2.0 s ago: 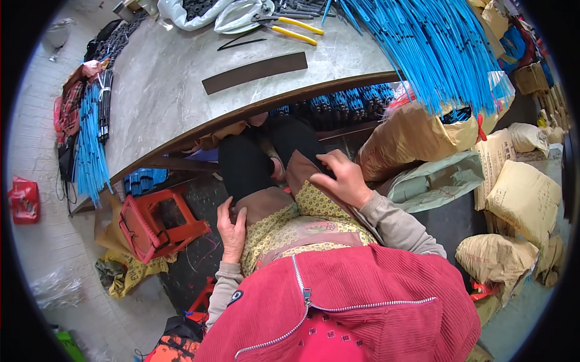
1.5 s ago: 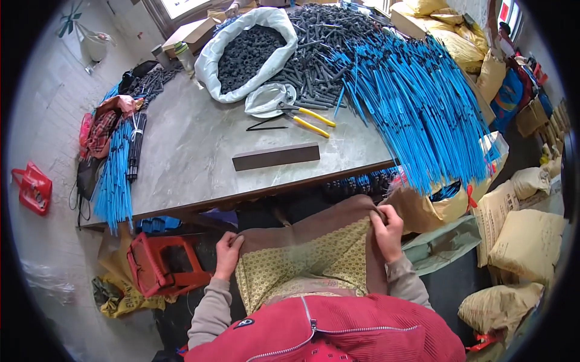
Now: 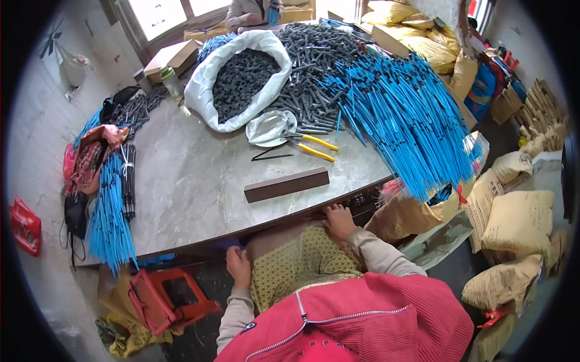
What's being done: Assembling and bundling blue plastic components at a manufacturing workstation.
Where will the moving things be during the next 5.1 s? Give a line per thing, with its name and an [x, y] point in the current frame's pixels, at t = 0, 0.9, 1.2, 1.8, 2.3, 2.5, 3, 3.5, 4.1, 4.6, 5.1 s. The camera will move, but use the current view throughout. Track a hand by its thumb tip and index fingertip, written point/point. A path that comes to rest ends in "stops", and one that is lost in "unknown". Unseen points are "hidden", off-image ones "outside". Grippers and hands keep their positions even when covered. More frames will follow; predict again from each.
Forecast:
bundle of blue ribs with black joints: hidden hidden hidden hidden [400, 124] [397, 122] [394, 116] [395, 103] [409, 55] [411, 47] [359, 53]
left hand: [243, 251]/[241, 252] [289, 188]/[281, 177] [290, 199]/[288, 190] [317, 250]/[320, 245] [352, 234]/[359, 228] [376, 208]/[385, 198] [392, 189]/[404, 168] [394, 186]/[408, 161] [406, 180]/[425, 161] [390, 183]/[393, 156] [360, 124]/[343, 119]
right hand: [324, 215]/[328, 208] [392, 177]/[393, 177] [401, 145]/[409, 140] [386, 142]/[405, 135] [390, 141]/[400, 142] [390, 143]/[400, 141] [394, 139]/[399, 141] [407, 125]/[409, 134] [427, 93]/[418, 103] [428, 74]/[406, 93] [394, 126]/[389, 122]

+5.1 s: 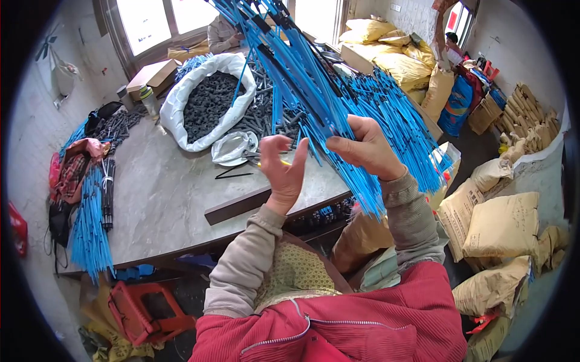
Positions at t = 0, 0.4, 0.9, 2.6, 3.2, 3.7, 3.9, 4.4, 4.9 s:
bundle of blue ribs with black joints: [295, 77] [265, 87] [307, 88] [362, 98] [373, 95] [365, 89] [348, 98] [336, 90] [291, 105]
left hand: [308, 143]/[291, 139] [281, 122]/[287, 107] [286, 111]/[298, 93] [253, 260]/[235, 246] [236, 253]/[233, 250] [225, 246]/[224, 244] [227, 247]/[225, 246] [229, 267]/[227, 269] [226, 260]/[224, 258]
right hand: [328, 142]/[327, 139] [302, 157]/[310, 147] [290, 141]/[289, 138] [310, 155]/[312, 169] [315, 147]/[316, 162] [306, 153]/[303, 169] [298, 158]/[297, 173] [299, 158]/[297, 174] [283, 190]/[285, 202]

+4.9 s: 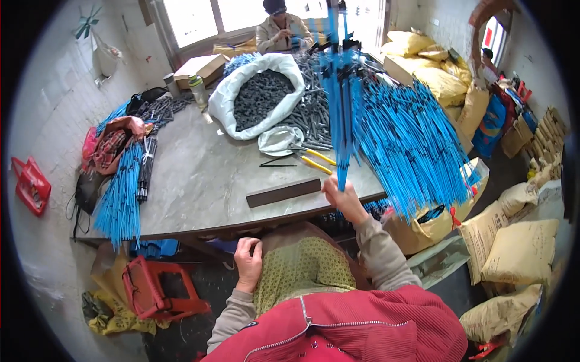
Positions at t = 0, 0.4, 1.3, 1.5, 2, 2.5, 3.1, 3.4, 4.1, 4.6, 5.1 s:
bundle of blue ribs with black joints: [342, 104] [297, 121] [310, 139] [317, 133] [294, 137] [269, 156] [265, 162] [263, 165] [258, 171] [259, 170] [262, 172]
aligned bunch of blue ribs with black tips: hidden hidden [233, 158] [198, 179] [176, 184] [193, 165] [200, 173] [186, 171] [187, 168] [203, 180] [198, 183]
left hand: [259, 243]/[257, 241] [213, 209]/[212, 208] [197, 142]/[201, 139] [147, 165]/[153, 160] [176, 162]/[175, 158] [208, 145]/[195, 138] [190, 148]/[192, 142] [194, 151]/[185, 144] [191, 155]/[186, 148] [192, 154]/[192, 148] [179, 149]/[183, 149]
right hand: [327, 181]/[326, 194] [319, 219]/[312, 217] [329, 220]/[322, 224] [333, 212]/[328, 214] [333, 217]/[319, 224] [323, 231]/[309, 241] [318, 236]/[307, 234] [317, 235]/[305, 234] [315, 236]/[303, 235] [312, 239]/[303, 234] [316, 239]/[307, 236]

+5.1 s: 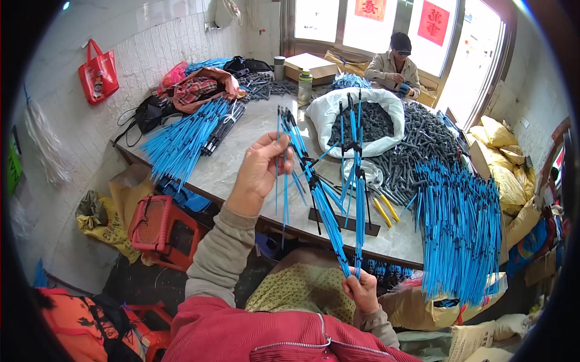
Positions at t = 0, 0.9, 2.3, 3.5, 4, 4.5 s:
bundle of blue ribs with black joints: [335, 195] [329, 201] [352, 207] stops
aligned bunch of blue ribs with black tips: [284, 176] [254, 166] [271, 173] [261, 183] [267, 180] [271, 181]
left hand: [283, 137]/[286, 138] [251, 117]/[250, 119] [264, 129]/[267, 122] [256, 132]/[256, 127] [270, 138]/[270, 129] [270, 138]/[263, 129]
right hand: [348, 276]/[342, 270] [353, 279]/[346, 281] [348, 270]/[341, 267] [349, 264]/[337, 264] [351, 262]/[339, 261] [347, 264]/[337, 262]

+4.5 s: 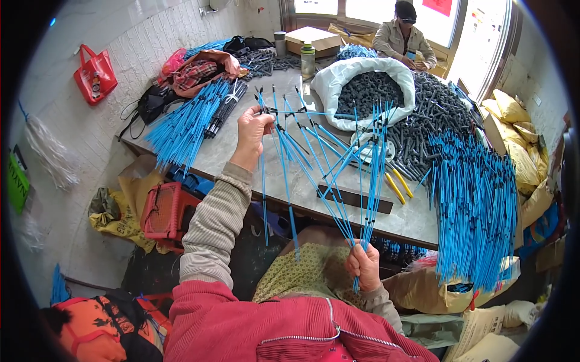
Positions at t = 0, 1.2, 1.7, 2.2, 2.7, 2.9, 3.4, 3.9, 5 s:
bundle of blue ribs with black joints: [364, 181] [386, 161] [382, 144] [373, 149] [369, 148] [377, 151] [383, 150] [336, 149] [386, 151]
aligned bunch of blue ribs with black tips: [276, 158] [205, 132] [195, 144] [224, 125] [238, 139] [242, 142] [215, 144] [248, 140] [241, 159]
left hand: [272, 114]/[264, 106] [171, 89]/[186, 81] [165, 106]/[173, 87] [246, 93]/[234, 84] [246, 96]/[246, 90] [215, 101]/[220, 97] [190, 98]/[193, 98] [264, 94]/[250, 87] [235, 103]/[240, 104]
right hand: [358, 245]/[348, 243] [371, 234]/[362, 230] [363, 238]/[352, 236] [360, 248]/[349, 245] [354, 252]/[345, 248] [359, 246]/[349, 243] [362, 244]/[354, 239] [343, 251]/[340, 240] [365, 244]/[355, 237]

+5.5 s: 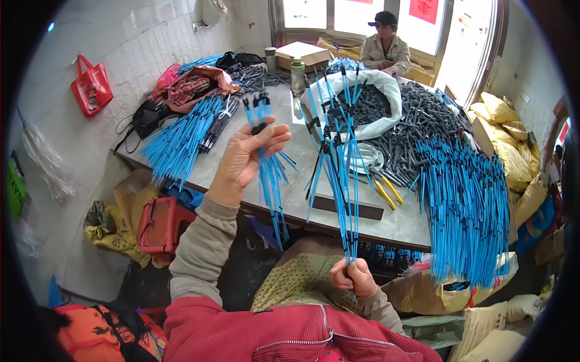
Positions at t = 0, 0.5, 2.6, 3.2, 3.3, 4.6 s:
bundle of blue ribs with black joints: [339, 167] [359, 165] [343, 160] [328, 169] [330, 169] [475, 228]
aligned bunch of blue ribs with black tips: [269, 167] [256, 170] [263, 163] [278, 154] [279, 154] [304, 193]
left hand: [267, 126]/[270, 121] [241, 121]/[243, 122] [260, 138]/[271, 128] [289, 126]/[290, 119] [289, 127]/[290, 120] [297, 165]/[307, 137]
right hand: [352, 263]/[331, 271] [351, 248]/[339, 248] [352, 247]/[345, 240] [346, 254]/[335, 248] [346, 254]/[336, 248] [464, 268]/[472, 258]

